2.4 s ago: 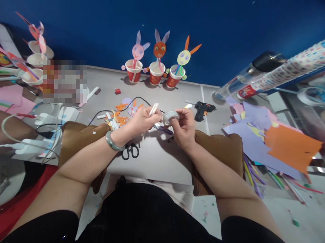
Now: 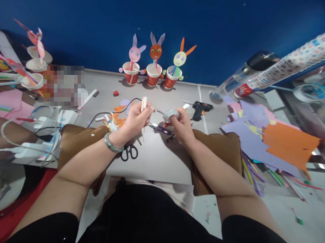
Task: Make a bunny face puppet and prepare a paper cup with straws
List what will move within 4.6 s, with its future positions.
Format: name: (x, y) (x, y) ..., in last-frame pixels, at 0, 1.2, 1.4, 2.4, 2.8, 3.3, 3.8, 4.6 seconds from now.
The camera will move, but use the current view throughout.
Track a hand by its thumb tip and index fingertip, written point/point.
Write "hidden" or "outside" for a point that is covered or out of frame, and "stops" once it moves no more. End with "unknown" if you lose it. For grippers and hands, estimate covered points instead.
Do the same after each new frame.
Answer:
pair of white straws: (143, 119) (148, 125) (148, 125) (151, 126) (151, 127) (151, 127) (149, 130) (148, 130)
roll of clear tape: (171, 115) (162, 125) (163, 124) hidden hidden hidden hidden hidden
left hand: (155, 106)/(151, 110) (160, 115)/(159, 119) (161, 112)/(160, 117) (161, 115)/(162, 120) (163, 115)/(163, 121) (164, 118)/(163, 123) (160, 117)/(161, 120) (159, 114)/(162, 121)
right hand: (167, 113)/(171, 113) (164, 119)/(164, 121) (169, 115)/(169, 116) (170, 113)/(172, 116) (167, 118)/(169, 120) (167, 119)/(169, 122) stops

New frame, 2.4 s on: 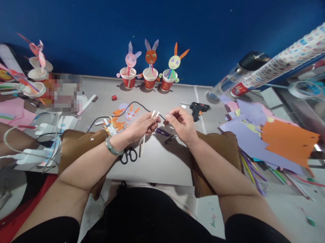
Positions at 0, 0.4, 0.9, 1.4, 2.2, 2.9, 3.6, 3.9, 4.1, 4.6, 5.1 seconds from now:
right hand: (165, 115)/(169, 118) (163, 120)/(166, 122) (163, 121)/(165, 123) (163, 122)/(166, 125) (162, 122)/(165, 124) (162, 123)/(164, 124) (162, 126)/(164, 127) stops

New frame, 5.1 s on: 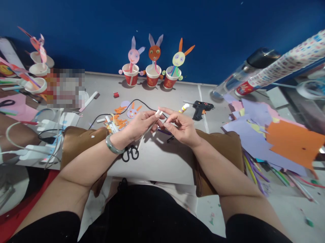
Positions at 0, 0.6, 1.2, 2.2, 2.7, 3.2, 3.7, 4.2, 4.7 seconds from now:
left hand: (163, 112)/(165, 120) (163, 115)/(165, 121) (160, 111)/(162, 118) (162, 113)/(166, 119) (161, 114)/(166, 120) (164, 117)/(166, 122) (164, 117)/(164, 125) (164, 116)/(164, 125) (164, 119)/(163, 126)

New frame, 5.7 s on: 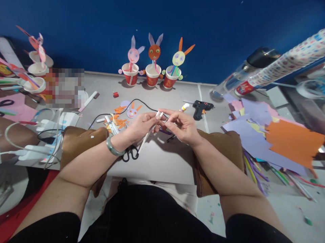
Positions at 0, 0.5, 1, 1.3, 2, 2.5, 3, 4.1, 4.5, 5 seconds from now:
left hand: (163, 115)/(167, 122) (164, 114)/(167, 121) (164, 114)/(168, 121) (164, 113)/(166, 120) (161, 112)/(165, 118) (163, 113)/(167, 120) (164, 113)/(165, 120) (163, 123)/(161, 128) stops

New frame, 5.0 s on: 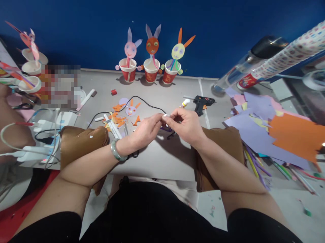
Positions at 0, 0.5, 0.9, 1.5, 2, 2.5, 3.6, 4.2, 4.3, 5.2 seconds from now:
pair of white straws: (153, 128) (153, 127) (153, 127) (154, 128) (153, 130) (154, 130) (149, 125) (149, 125) (150, 126) (149, 139)
roll of clear tape: hidden hidden hidden (177, 129) (179, 129) (180, 128) hidden hidden hidden (162, 116)
left hand: (161, 121)/(162, 125) (162, 118)/(159, 125) (165, 117)/(162, 124) (168, 116)/(165, 118) (169, 116)/(162, 118) (169, 116)/(168, 123) (163, 110)/(163, 117) (164, 111)/(163, 118) (164, 111)/(164, 119) (171, 134)/(168, 142)
right hand: (160, 117)/(171, 123) (161, 120)/(170, 119) (166, 119)/(170, 113) (167, 116)/(170, 115) (166, 115)/(166, 114) (166, 115)/(167, 115) (166, 116)/(171, 111) (156, 123)/(159, 120) (156, 122)/(157, 121) (161, 124)/(162, 119)

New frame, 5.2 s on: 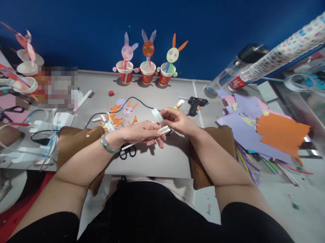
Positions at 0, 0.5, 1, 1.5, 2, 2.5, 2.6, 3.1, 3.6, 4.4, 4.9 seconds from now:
pair of white straws: (146, 138) (146, 138) (142, 135) (143, 125) (146, 120) (143, 116) (143, 116) (147, 120) (146, 120) (148, 125) (150, 127)
roll of clear tape: (158, 115) (159, 117) (158, 118) (159, 117) (159, 119) (162, 125) (163, 125) (163, 123) (167, 123) (171, 120) (171, 120)
left hand: (167, 132)/(164, 141) (168, 134)/(166, 139) (162, 127)/(162, 130) (150, 115)/(156, 115) (148, 116)/(153, 110) (141, 114)/(149, 104) (142, 113)/(149, 104) (156, 109)/(157, 116) (154, 110)/(157, 115) (158, 112)/(161, 116) (160, 114)/(161, 113)
right hand: (158, 123)/(158, 118) (161, 122)/(158, 117) (160, 129)/(159, 121) (157, 124)/(163, 121) (157, 125)/(164, 125) (155, 129)/(167, 130) (156, 127)/(168, 129) (156, 124)/(160, 116) (160, 125)/(157, 117) (164, 120)/(157, 112) (165, 120)/(157, 110)

